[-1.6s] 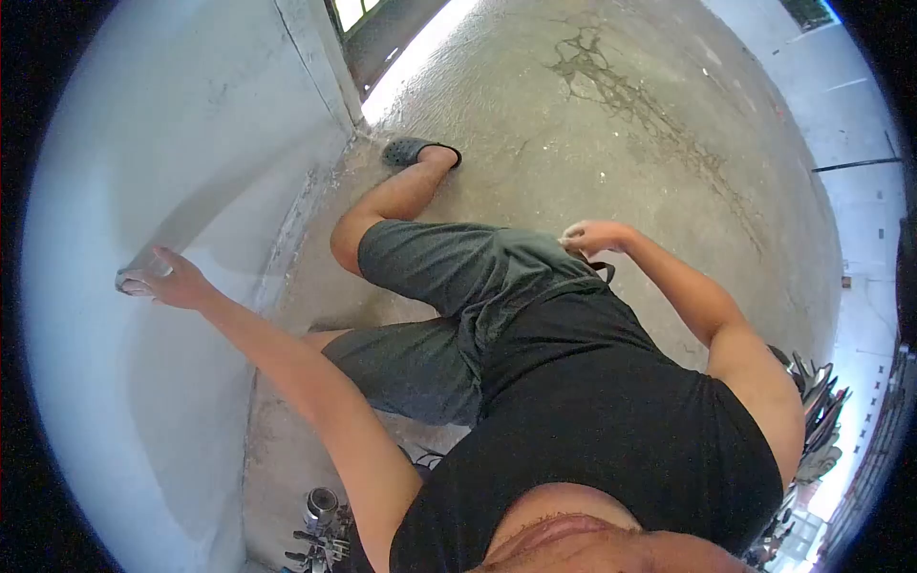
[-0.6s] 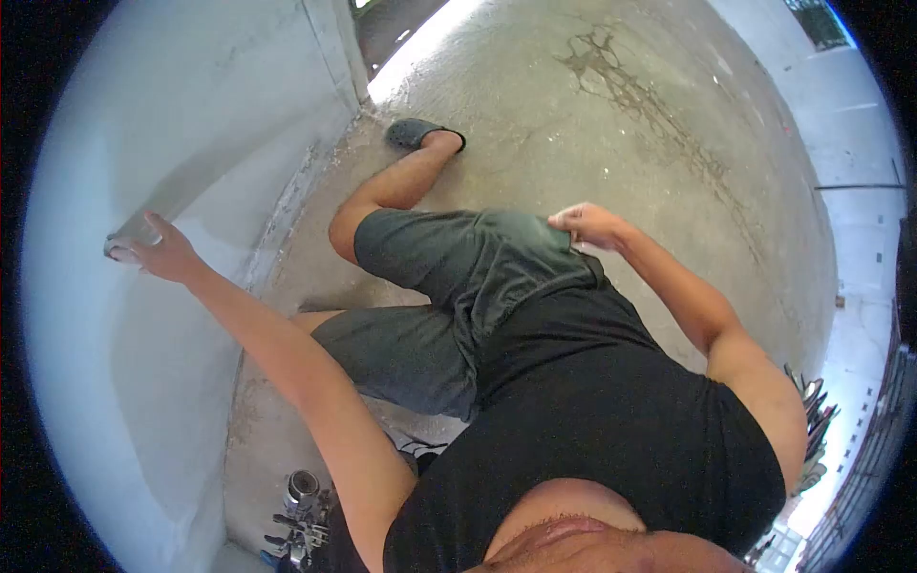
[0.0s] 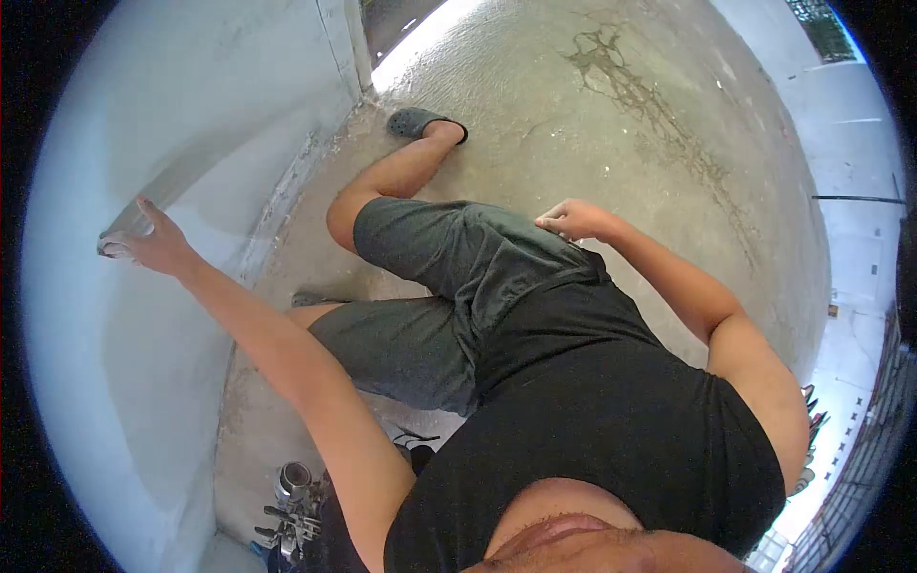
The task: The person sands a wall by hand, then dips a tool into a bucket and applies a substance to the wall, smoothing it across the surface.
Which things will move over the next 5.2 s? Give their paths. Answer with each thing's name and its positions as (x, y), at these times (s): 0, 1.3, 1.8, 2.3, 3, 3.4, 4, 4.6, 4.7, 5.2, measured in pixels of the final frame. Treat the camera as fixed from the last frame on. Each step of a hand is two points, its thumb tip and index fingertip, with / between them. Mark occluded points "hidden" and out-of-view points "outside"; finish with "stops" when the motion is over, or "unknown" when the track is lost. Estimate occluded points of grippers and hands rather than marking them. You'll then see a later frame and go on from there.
folded grey sandpaper: (122, 236) (121, 233) (119, 236) (113, 239) (119, 246) (121, 249) (123, 240) (120, 246) (119, 246) (144, 171)
left hand: (146, 187)/(105, 240) (149, 188)/(107, 240) (149, 187)/(108, 239) (153, 202)/(108, 238) (162, 209)/(119, 238) (160, 204)/(117, 237) (166, 200)/(118, 231) (151, 201)/(117, 238) (150, 199)/(117, 235) (184, 151)/(141, 167)
right hand: (535, 221)/(540, 227) (553, 243)/(556, 245) (547, 223)/(551, 223) (517, 229)/(528, 235) (542, 219)/(549, 228) (554, 224)/(552, 228) (565, 234)/(561, 223) (566, 208)/(548, 216) (551, 196)/(546, 205) (383, 28)/(382, 34)

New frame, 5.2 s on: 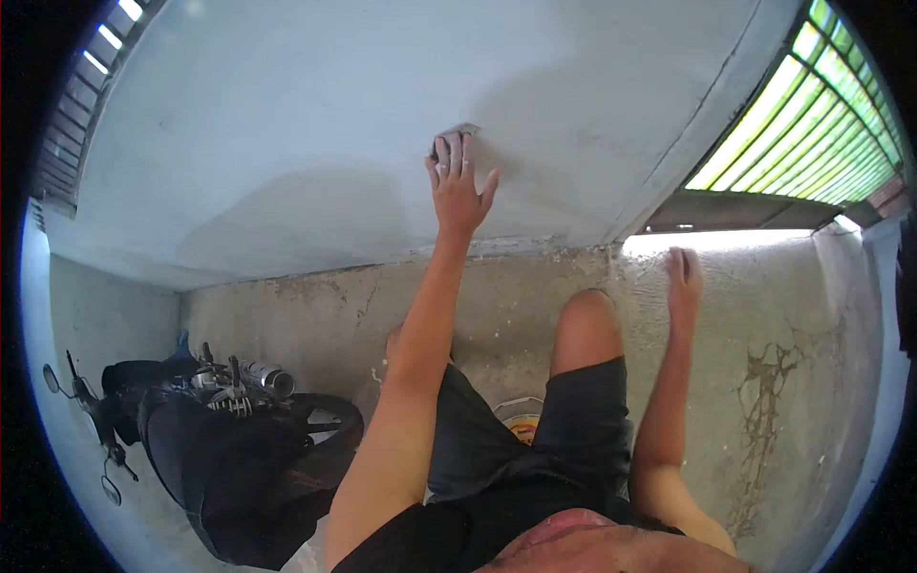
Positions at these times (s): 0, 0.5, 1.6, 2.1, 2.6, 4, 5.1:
folded grey sandpaper: (456, 140) (389, 132) (273, 145) (249, 177) (258, 177) (267, 180) (273, 180)
left hand: (493, 170)/(457, 135) (449, 157)/(400, 131) (314, 137)/(274, 141) (267, 157)/(252, 168) (269, 165)/(263, 175) (295, 166)/(270, 173) (291, 172)/(275, 179)
right hand: (675, 253)/(670, 253) (501, 149)/(519, 127) (498, 136)/(509, 127) (497, 146)/(504, 135) (501, 155)/(509, 141) (386, 210)/(382, 170) (405, 195)/(405, 154)

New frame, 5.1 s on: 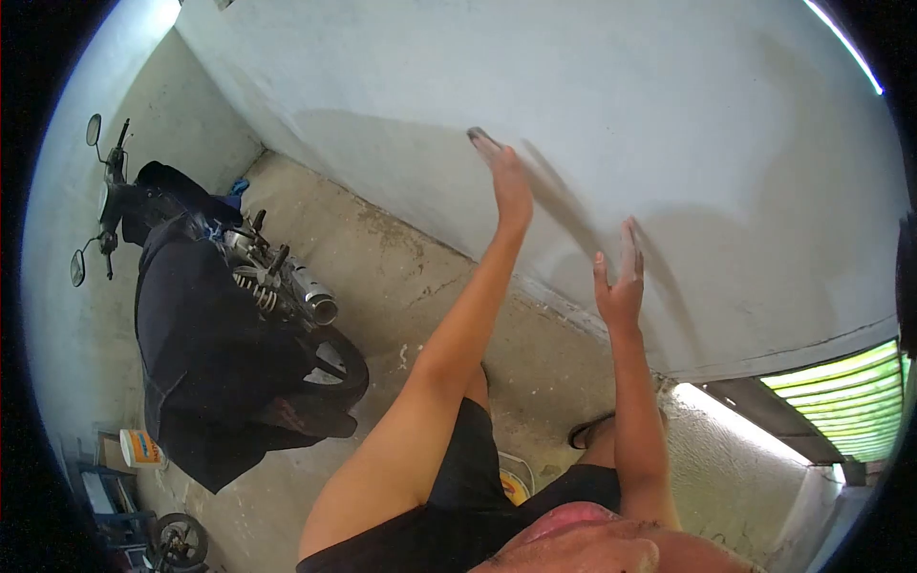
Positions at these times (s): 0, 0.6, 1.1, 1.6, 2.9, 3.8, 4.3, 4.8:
folded grey sandpaper: (479, 138) (484, 156) (478, 159) (476, 174) (478, 182) (486, 191) (471, 169) (461, 180)
left hand: (507, 147)/(476, 136) (504, 156)/(484, 151) (492, 156)/(481, 154) (486, 168)/(481, 175) (475, 172)/(487, 176) (483, 181)/(495, 180) (465, 168)/(470, 168) (468, 175)/(462, 172)
right hand: (600, 256)/(626, 222) (599, 262)/(620, 230) (618, 264)/(638, 234) (623, 268)/(644, 237) (607, 266)/(625, 234) (609, 269)/(627, 238) (604, 273)/(621, 241) (614, 264)/(630, 236)

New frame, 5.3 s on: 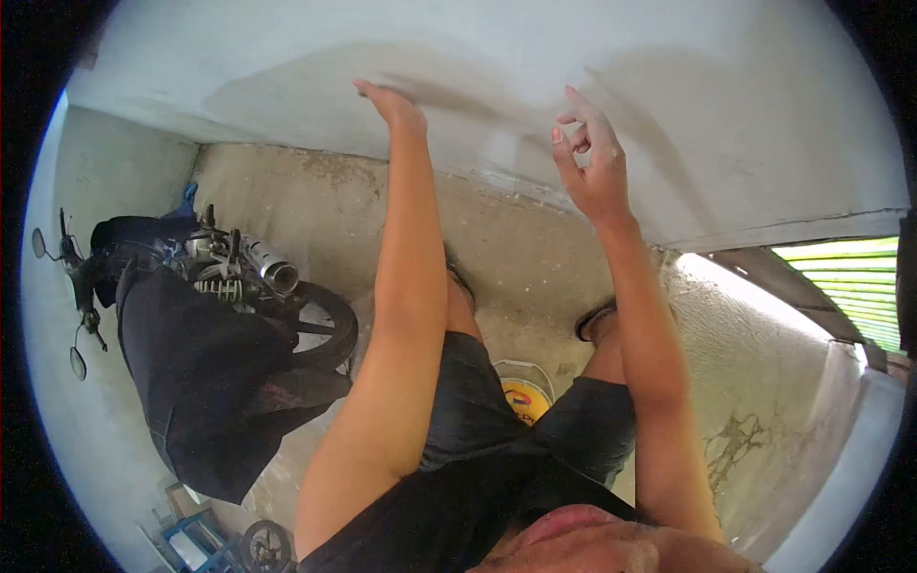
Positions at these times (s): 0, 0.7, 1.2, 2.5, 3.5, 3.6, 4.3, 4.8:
folded grey sandpaper: (365, 90) (356, 69) (365, 80) (368, 92) (382, 98) (370, 80) (376, 75) (384, 80)
left hand: (360, 79)/(377, 68) (357, 77)/(368, 71) (364, 75)/(376, 75) (367, 94)/(383, 94) (385, 81)/(393, 87) (378, 70)/(383, 78) (389, 71)/(381, 80) unknown
right hand: (554, 133)/(569, 92) (557, 139)/(570, 97) (556, 139)/(568, 95) (507, 156)/(511, 112) (529, 149)/(536, 107) (533, 153)/(539, 110) (556, 142)/(568, 98) (558, 142)/(569, 101)

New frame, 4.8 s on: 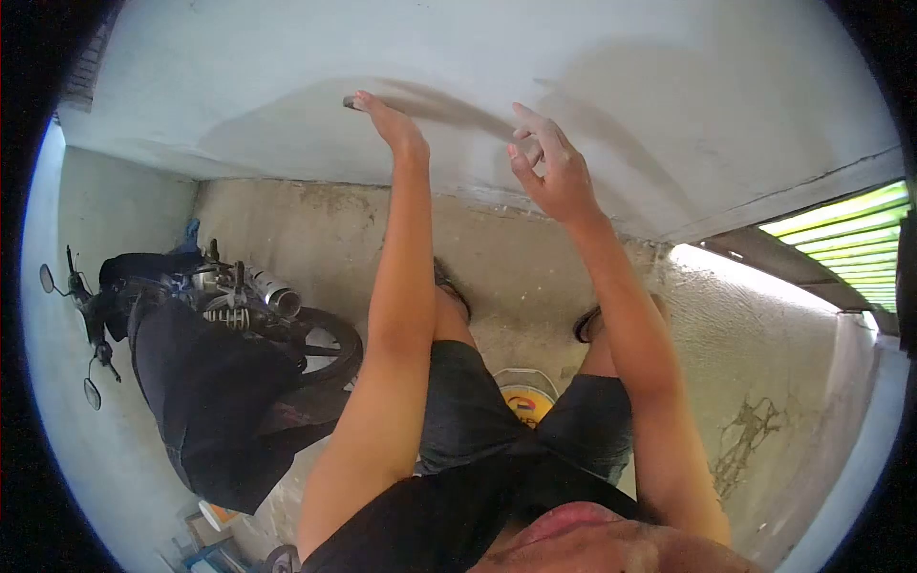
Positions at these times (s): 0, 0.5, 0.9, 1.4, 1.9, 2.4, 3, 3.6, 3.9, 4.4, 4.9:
folded grey sandpaper: (360, 112) (367, 116) (370, 112) (408, 112) (417, 127) (418, 111) (526, 106) (570, 108) (608, 113) (679, 138) (780, 151)
right hand: (513, 151)/(518, 111) (517, 150)/(523, 110) (518, 148)/(524, 106) (528, 148)/(536, 106) (534, 146)/(543, 104) (540, 152)/(550, 109) (547, 141)/(547, 169) (579, 126)/(557, 131) (619, 125)/(598, 122) (672, 131)/(666, 132) (756, 149)/(767, 156)

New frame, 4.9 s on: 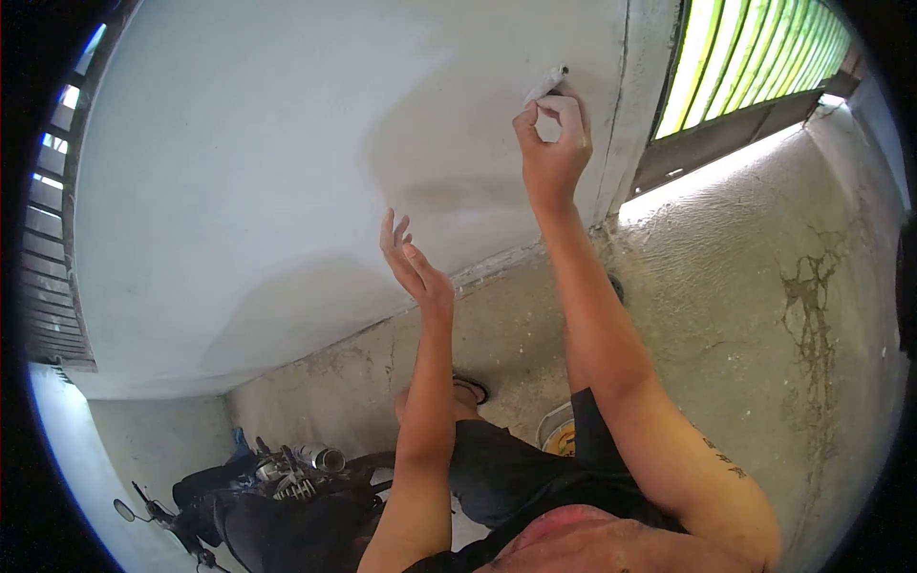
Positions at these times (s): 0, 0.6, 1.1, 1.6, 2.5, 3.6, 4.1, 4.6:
folded grey sandpaper: (547, 85) (444, 94) (451, 90) (534, 66) (577, 97) (600, 127) (564, 160) (539, 179)
left hand: (405, 245)/(389, 215) (397, 252)/(368, 225) (402, 238)/(366, 216) (408, 233)/(371, 213) (449, 224)/(405, 197) (443, 226)/(405, 198) (430, 229)/(408, 207) (442, 230)/(429, 210)
right hand: (527, 108)/(538, 104) (416, 151)/(447, 95) (421, 149)/(453, 90) (482, 102)/(534, 63) (515, 101)/(565, 75) (576, 120)/(580, 126) (578, 140)/(567, 143) (549, 159)/(542, 156)

